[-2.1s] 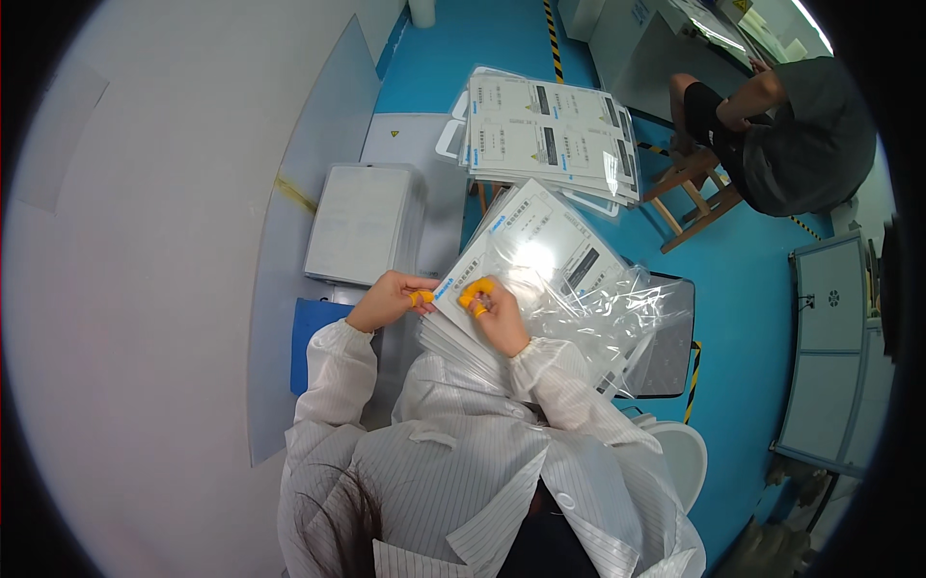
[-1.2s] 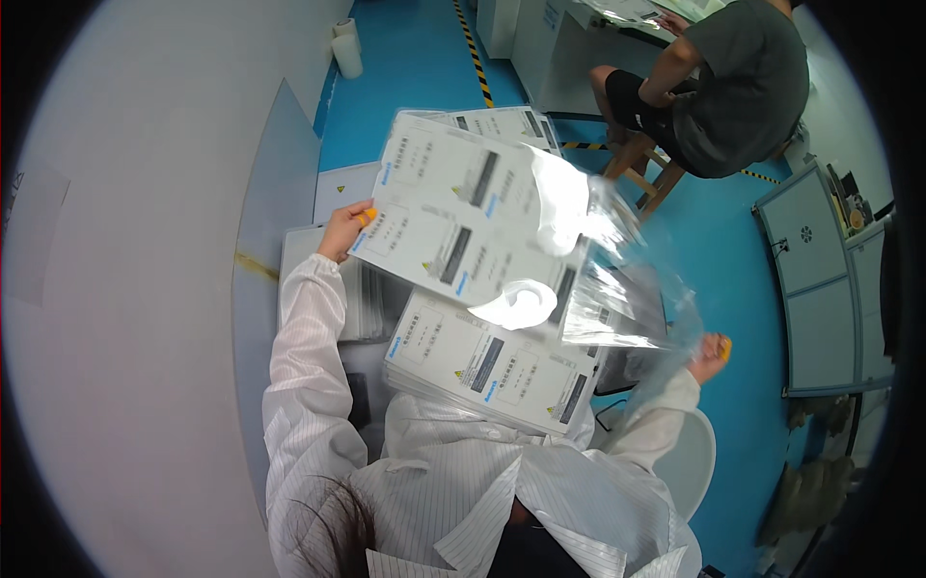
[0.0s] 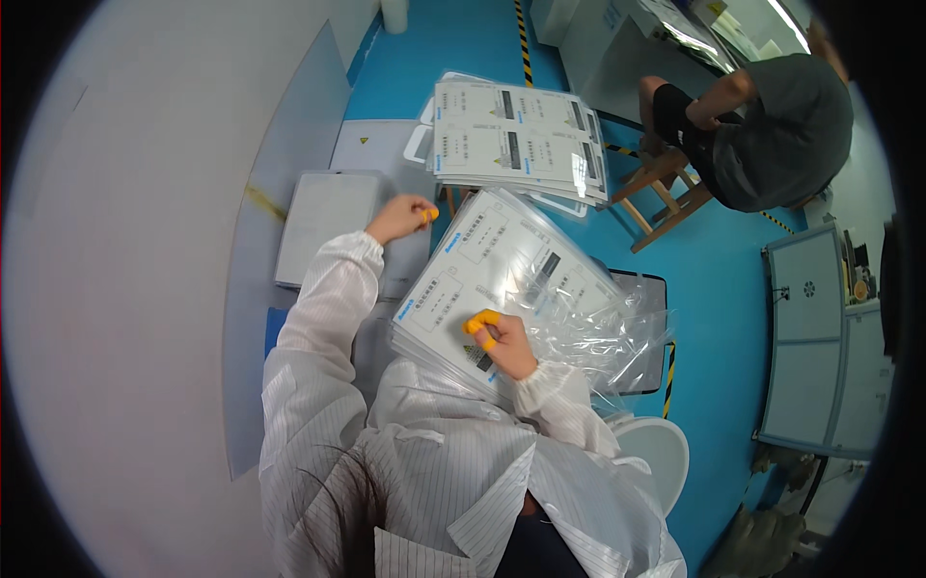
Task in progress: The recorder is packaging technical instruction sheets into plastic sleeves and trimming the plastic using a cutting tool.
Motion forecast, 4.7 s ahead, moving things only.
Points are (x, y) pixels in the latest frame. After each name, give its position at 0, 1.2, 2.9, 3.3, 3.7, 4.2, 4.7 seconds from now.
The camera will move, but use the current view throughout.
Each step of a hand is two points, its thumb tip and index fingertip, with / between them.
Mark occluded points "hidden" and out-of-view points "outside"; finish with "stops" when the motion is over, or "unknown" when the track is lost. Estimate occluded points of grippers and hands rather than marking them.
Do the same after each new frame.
white printed label sheet: (509, 296) (506, 286) (519, 140) stops
bunch of clear plastic film: (596, 329) (564, 323) (638, 387) (569, 320) (569, 330) hidden hidden
left hand: (432, 216)/(434, 216) (404, 294)/(415, 280) (431, 134)/(421, 125) (400, 248)/(406, 240) (394, 289)/(399, 278) (409, 265)/(418, 262) (424, 270)/(433, 256)
right hand: (482, 325)/(479, 322) (426, 316)/(428, 305) (737, 411)/(721, 399) (447, 323)/(445, 316) (579, 274)/(569, 273) (616, 478)/(618, 478) (668, 361)/(669, 354)

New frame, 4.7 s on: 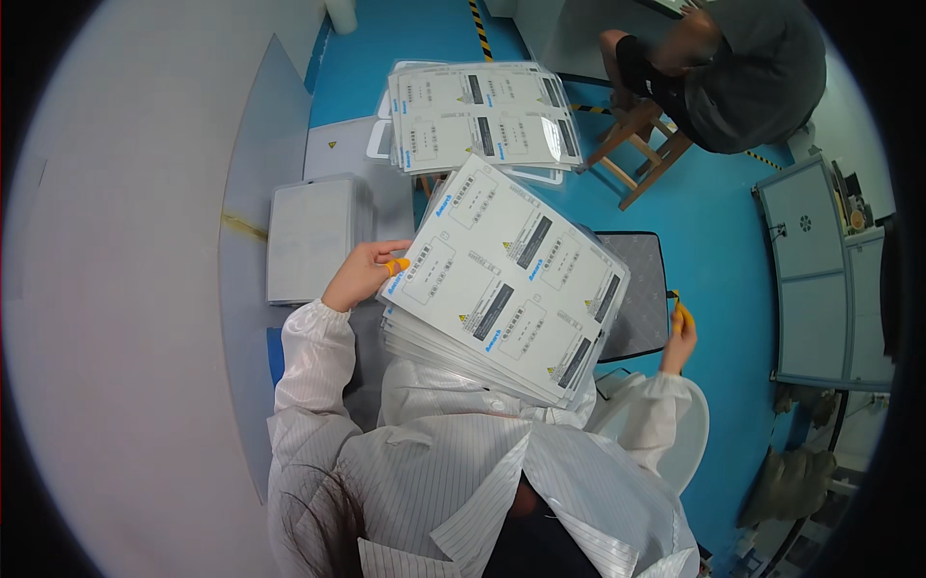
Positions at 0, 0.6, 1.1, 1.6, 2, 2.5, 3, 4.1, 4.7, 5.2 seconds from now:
white printed label sheet: (508, 279) (496, 266) (501, 262) (503, 258) (492, 192) (486, 107) (479, 112) stops
white printed label sheet: hidden hidden hidden hidden (533, 282) (533, 282) (533, 282) (475, 276) (479, 271) (487, 263)
bunch of clear plastic film: hidden hidden hidden (477, 244) (616, 264) (691, 344) (645, 330) (550, 322) (547, 323) (532, 299)
left hand: (405, 267)/(412, 250) (402, 277)/(407, 257) (392, 291)/(406, 265) (405, 269)/(419, 246) (378, 178)/(385, 160) (396, 121)/(392, 113) (389, 132)/(381, 127) (390, 285)/(395, 269) stops
right hand: (674, 317)/(674, 309) (425, 289)/(437, 279) (418, 299)/(423, 297) (504, 246)/(502, 237) (705, 289)/(697, 298) (743, 415)/(740, 419) (727, 354)/(722, 349) (426, 276)/(438, 266) (412, 296)/(425, 283) (511, 232)/(504, 227)

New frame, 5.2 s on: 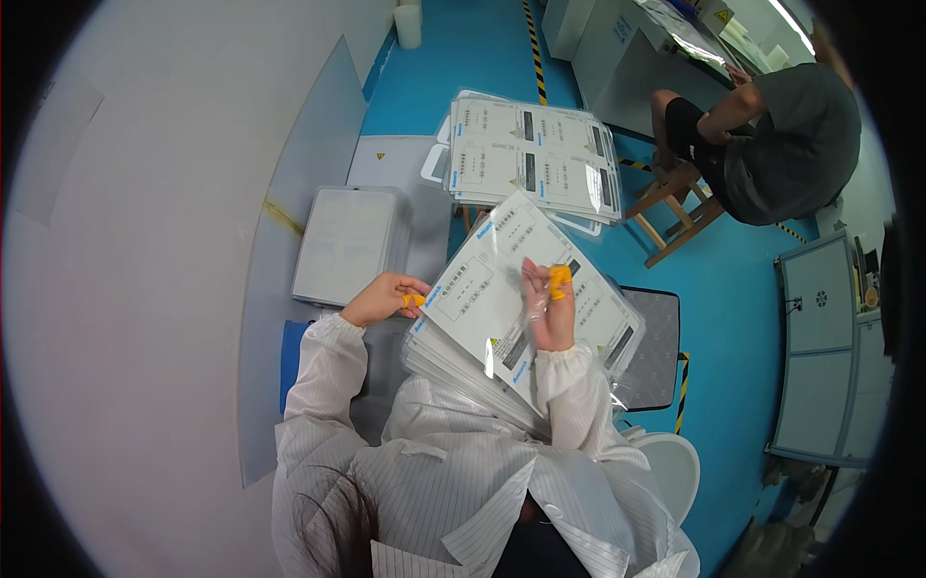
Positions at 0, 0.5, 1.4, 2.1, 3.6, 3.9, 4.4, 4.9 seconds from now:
white printed label sheet: (530, 299) (554, 293) (538, 154) (532, 149) stops
white printed label sheet: hidden hidden (530, 319) (530, 319) (530, 297) (528, 301) (532, 302) (536, 302)
bunch of clear plastic film: (557, 340) (569, 332) (691, 426) (624, 330) (567, 323) (569, 326) stops
left hand: (419, 300)/(431, 291) (476, 269)/(496, 258) (453, 154)/(453, 147) (451, 163)/(442, 151) (431, 302)/(436, 291) (432, 299)/(437, 290) (433, 302)/(438, 293) (428, 310)/(442, 294)
right hand: (549, 274)/(543, 269) (573, 285)/(567, 285) (747, 476)/(739, 478) (613, 358)/(602, 346) (435, 333)/(445, 320) (434, 332)/(445, 319) (436, 332)/(447, 319) (445, 330)/(452, 326)

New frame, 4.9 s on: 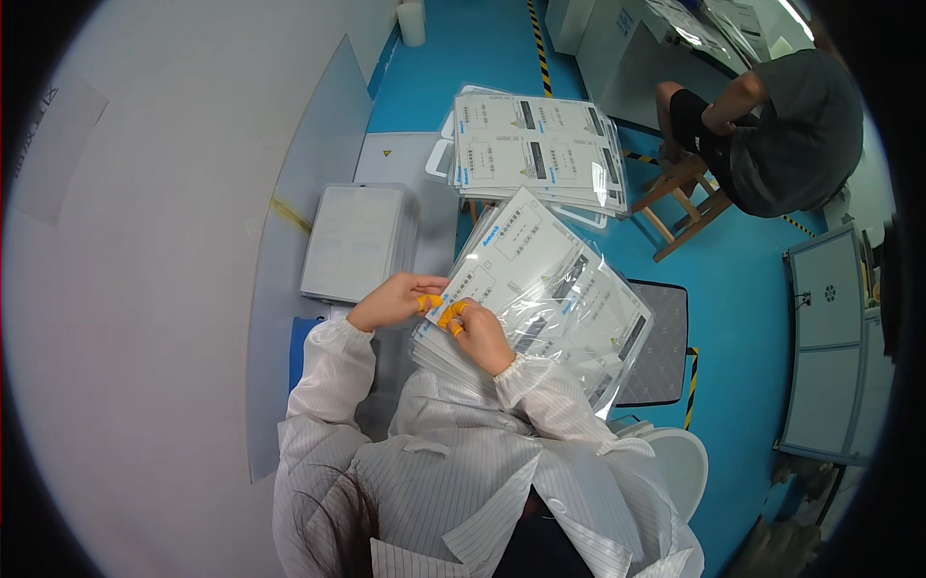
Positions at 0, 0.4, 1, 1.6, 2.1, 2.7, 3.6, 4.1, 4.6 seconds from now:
white printed label sheet: (540, 293) (537, 291) (523, 251) (541, 151) (533, 146) stops
bunch of clear plastic film: (576, 324) (580, 319) (635, 327) (677, 422) (659, 359) (593, 331) (581, 335) (580, 333) (591, 327)
left hand: (431, 304)/(446, 288) (423, 301)/(436, 285) (419, 209)/(426, 201) (455, 153)/(450, 143) (457, 197)/(457, 191) (434, 306)/(441, 293) (428, 312)/(426, 304) (432, 310)/(434, 301) (422, 305)/(432, 301)
right hand: (450, 324)/(456, 320) (586, 273)/(582, 272) (707, 315)/(701, 327) (742, 468)/(733, 473) (636, 344)/(616, 338) (476, 292)/(482, 292) (442, 342)/(456, 325) (444, 329)/(457, 318) (571, 283)/(563, 279)

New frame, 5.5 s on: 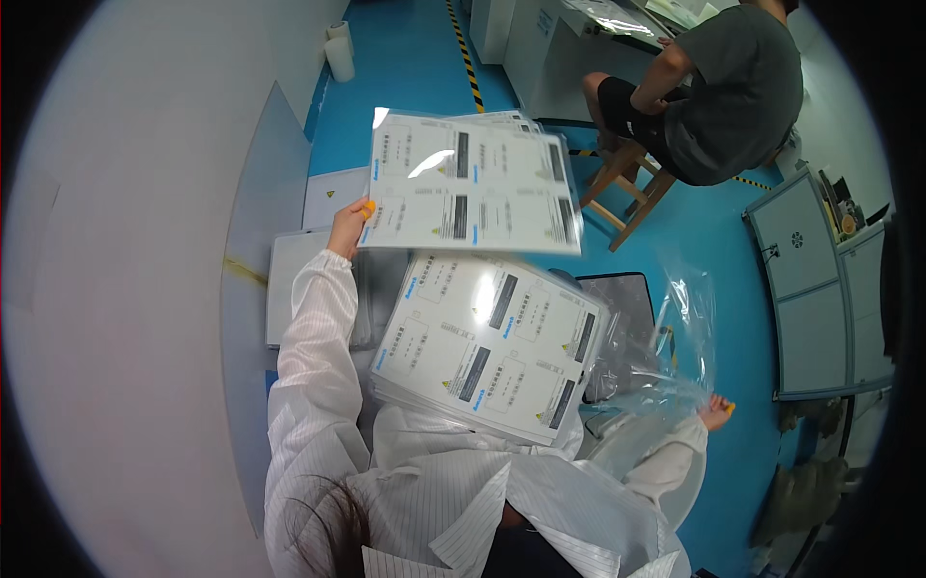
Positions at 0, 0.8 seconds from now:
white printed label sheet: (472, 185) (465, 167)
bunch of clear plastic film: (658, 361) (618, 364)
right hand: (733, 399)/(722, 404) (557, 382)/(543, 367)

